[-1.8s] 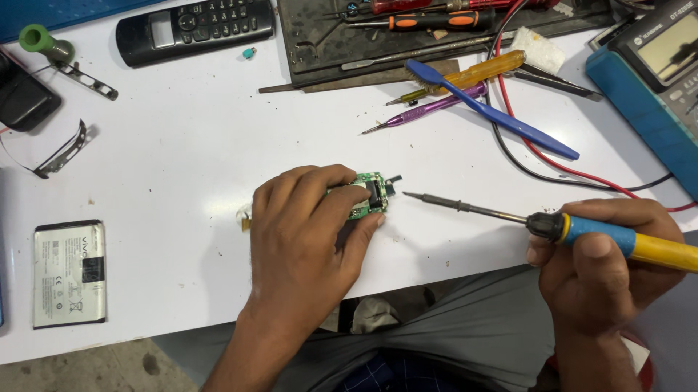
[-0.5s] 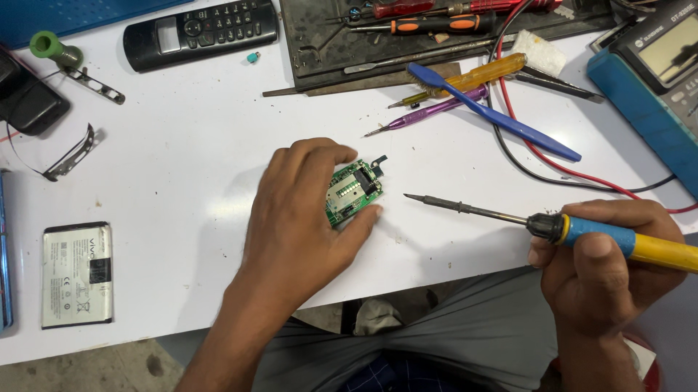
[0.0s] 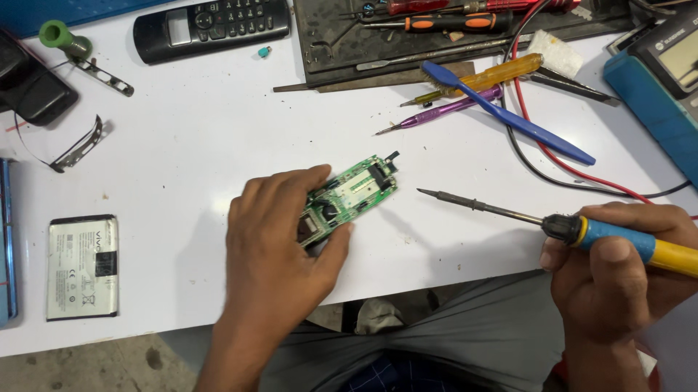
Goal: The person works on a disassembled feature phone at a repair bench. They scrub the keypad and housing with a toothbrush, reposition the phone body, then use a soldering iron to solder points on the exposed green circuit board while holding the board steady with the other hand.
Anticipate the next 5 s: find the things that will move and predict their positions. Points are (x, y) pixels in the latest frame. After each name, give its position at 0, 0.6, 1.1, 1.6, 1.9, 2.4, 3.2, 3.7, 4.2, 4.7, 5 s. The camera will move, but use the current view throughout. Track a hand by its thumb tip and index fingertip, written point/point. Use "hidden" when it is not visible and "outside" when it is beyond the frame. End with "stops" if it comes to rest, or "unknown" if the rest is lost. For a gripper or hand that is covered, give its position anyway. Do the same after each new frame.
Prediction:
blue and yellow soldering iron: (574, 230) (553, 234) (549, 237) (516, 250) (494, 252) (485, 259) (484, 259) (486, 258) (485, 254) (483, 258) (480, 259)
left hand: (346, 231)/(326, 172) (345, 240)/(322, 170) (339, 240)/(324, 175) (341, 237)/(321, 181) (342, 239)/(318, 185) (342, 236)/(321, 221) (345, 232)/(335, 225) stops
right hand: (613, 231)/(596, 220) (578, 241)/(567, 215) (556, 241)/(560, 220) (529, 243)/(539, 223) (506, 250)/(521, 228) (491, 248)/(507, 231) (493, 249)/(508, 234) (495, 249)/(511, 234) (495, 254)/(495, 245) (485, 253)/(498, 240) (479, 262)/(487, 252)

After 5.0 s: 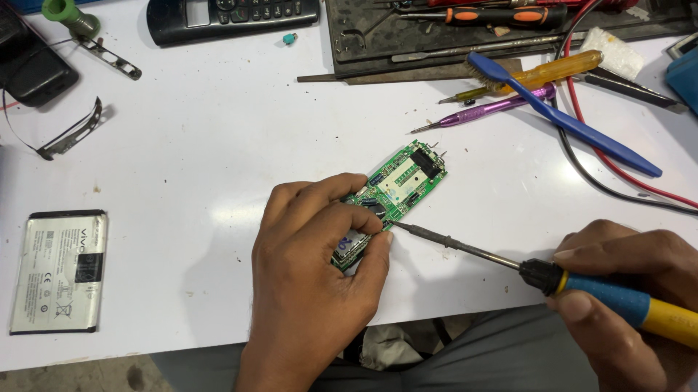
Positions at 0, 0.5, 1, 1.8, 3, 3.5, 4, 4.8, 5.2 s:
green phone circuit board: (375, 209) (375, 210) (375, 209) (376, 208) (385, 205) (386, 203) (389, 203) stops
left hand: (385, 240)/(372, 232) (384, 240)/(372, 232) (384, 240)/(371, 232) (381, 233)/(371, 226) (382, 225)/(377, 216) (385, 227)/(377, 218) (389, 227)/(382, 216) stops
right hand: (553, 282)/(559, 271) (563, 272)/(567, 253) (564, 268)/(571, 249) (564, 286)/(558, 280) (588, 269)/(587, 249) (568, 256)/(573, 249) (569, 263)/(570, 255) (586, 249)/(576, 252) (588, 252)/(569, 258)

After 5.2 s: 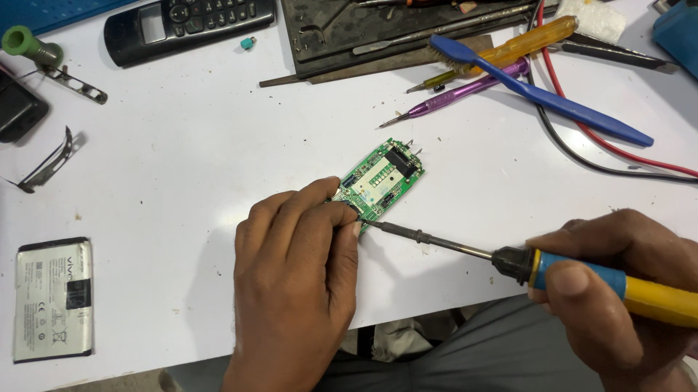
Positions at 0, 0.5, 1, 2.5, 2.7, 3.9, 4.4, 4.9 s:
green phone circuit board: (353, 205) (354, 206) (353, 206) (356, 204) (354, 204) (352, 204) (347, 212) (330, 217)
blue and yellow soldering iron: (525, 266) (524, 274) (528, 275) (529, 275) (526, 278) (522, 284) (586, 262) (587, 225)
left hand: (355, 227)/(346, 217) (355, 230)/(345, 220) (355, 229)/(345, 217) (351, 227)/(347, 216) (351, 229)/(346, 217) (351, 226)/(342, 216) (314, 216)/(302, 212) (316, 224)/(277, 185)
right hand: (559, 241)/(548, 246) (552, 258)/(553, 251) (547, 264)/(557, 256) (557, 262)/(560, 253) (547, 261)/(552, 255) (546, 272)/(553, 267) (590, 257)/(579, 232) (629, 235)/(597, 201)

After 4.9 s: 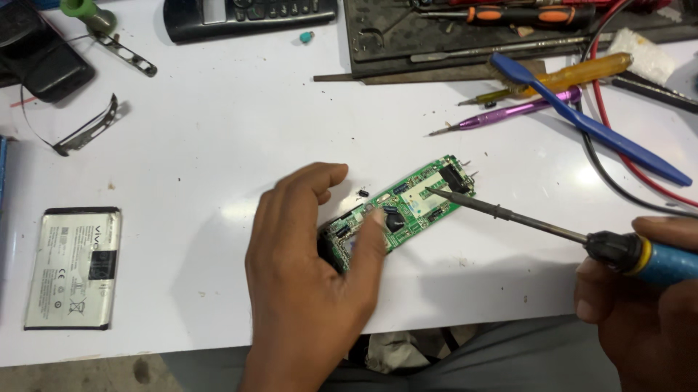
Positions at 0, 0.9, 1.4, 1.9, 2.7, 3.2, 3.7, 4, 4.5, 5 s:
green phone circuit board: (390, 215) (381, 212) (381, 212) (380, 212) (380, 212) (380, 213) (379, 212) (379, 212) (379, 212) (365, 203)
blue and yellow soldering iron: (630, 254) (619, 318) (618, 315) (619, 317) (618, 316) (626, 314) (622, 314) (622, 312) (632, 317) (638, 294)
left hand: (374, 220)/(341, 177) (380, 250)/(347, 171) (379, 247)/(345, 171) (380, 248)/(346, 171) (380, 245)/(344, 171) (379, 245)/(342, 171) (379, 245)/(342, 170) (379, 245)/(342, 170) (379, 245)/(342, 170) (369, 238)/(324, 169)
right hand: (678, 267)/(639, 231) (612, 264)/(604, 262) (609, 260)/(602, 260) (612, 265)/(605, 265) (618, 266)/(608, 265) (620, 266)/(610, 263) (622, 267)/(612, 263) (624, 268)/(613, 262) (631, 266)/(619, 261) (639, 261)/(626, 255)

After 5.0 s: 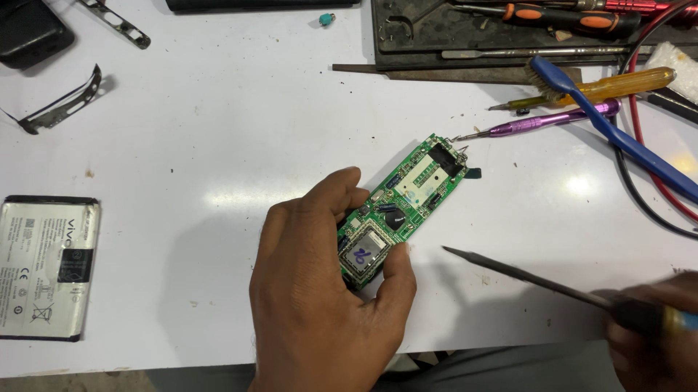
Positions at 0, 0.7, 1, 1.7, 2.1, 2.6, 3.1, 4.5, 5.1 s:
blue and yellow soldering iron: (654, 319) (680, 289) outside outside (687, 188) (674, 167) (659, 208) (618, 294) (620, 290)
flat metal file: (458, 74) (458, 74) (458, 74) (458, 74) (466, 68) (478, 105) (482, 100) (476, 100) (476, 100)
left hand: (395, 253)/(352, 173) (400, 257)/(356, 170) (395, 256)/(354, 172) (409, 266)/(357, 167) (358, 68)/(349, 39) (380, 140)/(367, 148) (415, 177)/(390, 146) (403, 183)/(385, 170) (412, 189)/(373, 181)
right hand: (659, 286)/(641, 277) (677, 281)/(655, 271) outside/(675, 263) outside outside outside/(675, 150) outside/(673, 193) (635, 308)/(626, 255) (639, 297)/(636, 265)

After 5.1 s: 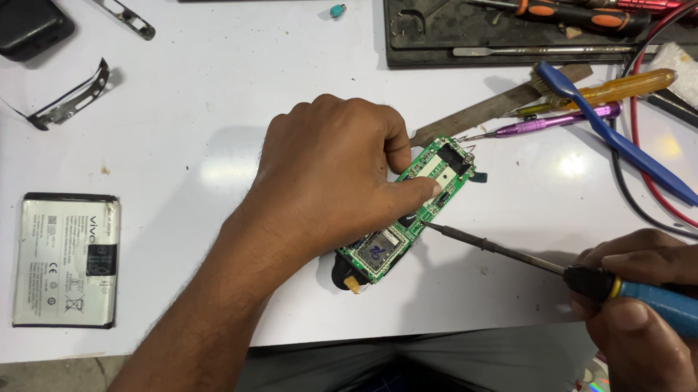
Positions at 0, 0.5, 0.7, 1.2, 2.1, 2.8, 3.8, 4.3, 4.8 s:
right hand: (620, 293)/(620, 263) (613, 281)/(602, 273) (611, 279)/(592, 270) (619, 298)/(606, 263) (617, 292)/(606, 274) (590, 287)/(592, 279) (608, 287)/(605, 264) (628, 296)/(608, 277) (604, 295)/(608, 259)

